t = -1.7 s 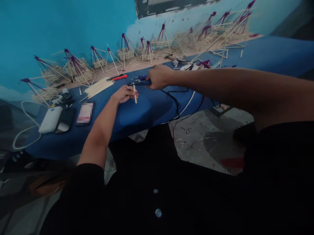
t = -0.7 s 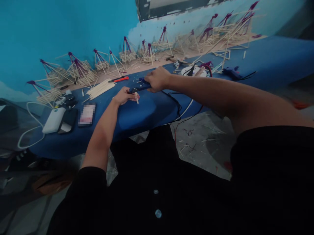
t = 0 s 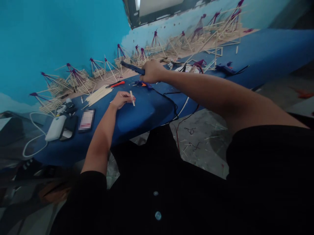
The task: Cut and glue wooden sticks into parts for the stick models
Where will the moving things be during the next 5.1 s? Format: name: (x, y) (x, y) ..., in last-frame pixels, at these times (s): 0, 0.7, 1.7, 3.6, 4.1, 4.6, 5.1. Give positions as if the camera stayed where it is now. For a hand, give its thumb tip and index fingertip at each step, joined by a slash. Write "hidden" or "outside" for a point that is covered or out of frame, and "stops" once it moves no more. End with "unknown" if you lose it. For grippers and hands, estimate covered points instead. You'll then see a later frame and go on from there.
dark blue cutting pliers: (134, 69) (136, 78) (147, 91) (156, 68) (133, 60) (121, 89) (121, 91)
short wooden sticks: (132, 99) (134, 99) (126, 106) (129, 105) (119, 101) (123, 104) (124, 105)
left hand: (135, 100)/(131, 99) (137, 101)/(132, 100) (126, 107)/(129, 103) (127, 106)/(131, 104) (121, 101)/(124, 101) (124, 102)/(127, 102) (127, 105)/(127, 103)
right hand: (140, 80)/(143, 77) (133, 95)/(131, 89) (148, 101)/(145, 96) (158, 78)/(161, 75) (134, 76)/(132, 71) (123, 102)/(124, 99) (124, 104)/(123, 101)

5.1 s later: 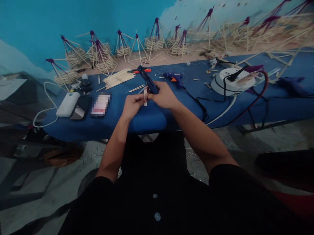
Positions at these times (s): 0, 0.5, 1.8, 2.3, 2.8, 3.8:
dark blue cutting pliers: (148, 80) (152, 79) (152, 81) (150, 79) (159, 80) (159, 99)
left hand: (150, 99)/(150, 96) (151, 100)/(151, 99) (152, 99)/(152, 100) (148, 100)/(146, 96) (149, 102)/(152, 101) (151, 102)/(152, 104)
right hand: (147, 97)/(147, 93) (148, 97)/(148, 90) (147, 98)/(148, 91) (148, 97)/(149, 91) (155, 94)/(155, 88) (167, 107)/(168, 97)

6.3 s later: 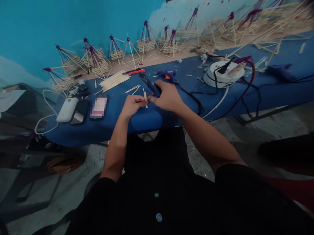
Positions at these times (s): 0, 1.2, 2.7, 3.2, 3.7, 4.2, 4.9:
dark blue cutting pliers: (152, 86) (151, 85) (153, 62) (154, 61) (157, 60) (163, 57) (163, 56)
short wooden sticks: (145, 98) (144, 95) (144, 95) (144, 95) (144, 95) (144, 95) (138, 90)
left hand: (149, 103)/(148, 103) (136, 93)/(132, 86) (80, 112)/(71, 101) (88, 108)/(75, 104) (83, 98)/(78, 97) (142, 94)/(131, 84) (133, 95)/(131, 88)
right hand: (151, 98)/(151, 91) (146, 93)/(152, 92) (137, 70)/(132, 69) (147, 63)/(138, 66) (154, 65)/(150, 61) (159, 58)/(154, 54) (160, 60)/(157, 59)

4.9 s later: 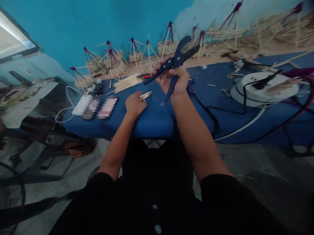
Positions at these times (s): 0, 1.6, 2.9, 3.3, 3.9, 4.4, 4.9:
dark blue cutting pliers: (175, 63) (197, 54) (191, 52) (198, 54) (195, 55) (199, 52) (202, 51)
short wooden sticks: (146, 95) (154, 84) (155, 85) (155, 85) (156, 84) stops
small bunch of cut wooden sticks: (146, 95) (154, 84) (155, 84) (155, 85) (156, 84) (159, 83) (159, 83)
left hand: (142, 99)/(142, 92) (147, 85)/(152, 81) (147, 86)/(149, 83) (145, 86)/(148, 84) (146, 85)/(149, 85) (151, 84)/(154, 85) (149, 84)/(151, 85)
right hand: (171, 67)/(170, 66) (191, 62)/(190, 52) (181, 67)/(183, 63) (185, 63)/(189, 62) (183, 66)/(185, 62) (184, 62)/(187, 59) (186, 61)/(189, 56)

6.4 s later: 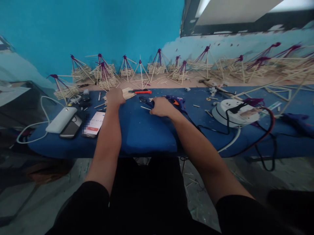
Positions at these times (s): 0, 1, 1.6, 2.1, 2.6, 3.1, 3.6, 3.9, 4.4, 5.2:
dark blue cutting pliers: (150, 102) (166, 89) (170, 88) (170, 88) (169, 87) (171, 87) (172, 87) (182, 80) (196, 81) (193, 82)
long wooden stick: hidden (152, 86) (153, 91) (155, 91) (158, 93) (160, 87) (160, 88) (163, 91) (164, 91) (165, 94)
short wooden measuring stick: (145, 108) (161, 102) (163, 98) (163, 106) (169, 111) (161, 107) (164, 103) (173, 95) (183, 92) (181, 92)
left hand: (122, 101)/(119, 94) (154, 89)/(152, 87) (156, 98)/(154, 95) (156, 106)/(157, 105) (161, 103)/(159, 105) (161, 98)/(159, 100) (163, 98)/(159, 100) (163, 101)/(162, 101) (161, 101)/(162, 102) (161, 108)/(161, 106)
right hand: (153, 113)/(152, 108) (155, 101)/(160, 94) (160, 96)/(164, 90) (160, 97)/(163, 91) (157, 97)/(162, 92) (159, 96)/(164, 89) (160, 97)/(165, 90) (166, 90)/(173, 85) (178, 78)/(186, 79) (174, 78)/(185, 80)

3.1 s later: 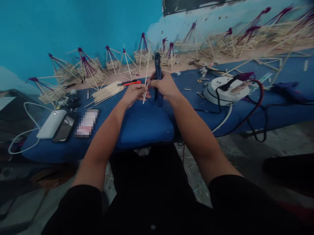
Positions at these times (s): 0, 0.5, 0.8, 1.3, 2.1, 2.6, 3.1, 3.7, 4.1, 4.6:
dark blue cutting pliers: (158, 74) (159, 74) (167, 65) (182, 63) (179, 65) stops
long wooden stick: (147, 76) (147, 77) (150, 80) (152, 80) (154, 83) (152, 87) (150, 85) (151, 84) (151, 83) (150, 88)
short wooden measuring stick: (146, 95) (145, 92) (151, 83) (160, 78) (157, 79) (156, 80) (156, 79) (157, 78) (157, 78) (157, 80)
left hand: (150, 88)/(148, 90) (151, 87)/(149, 90) (151, 90)/(151, 91) (150, 90)/(152, 91) (151, 97)/(152, 96) (152, 87)/(153, 88) (150, 88)/(153, 86) (147, 89)/(152, 86) (147, 89)/(150, 85) (148, 94)/(150, 91)
right hand: (148, 85)/(152, 78) (148, 87)/(152, 78) (153, 78)/(159, 72) (163, 63)/(172, 63) (160, 64)/(171, 64) (159, 64)/(170, 66) (160, 64)/(170, 67) (163, 64)/(174, 65) stops

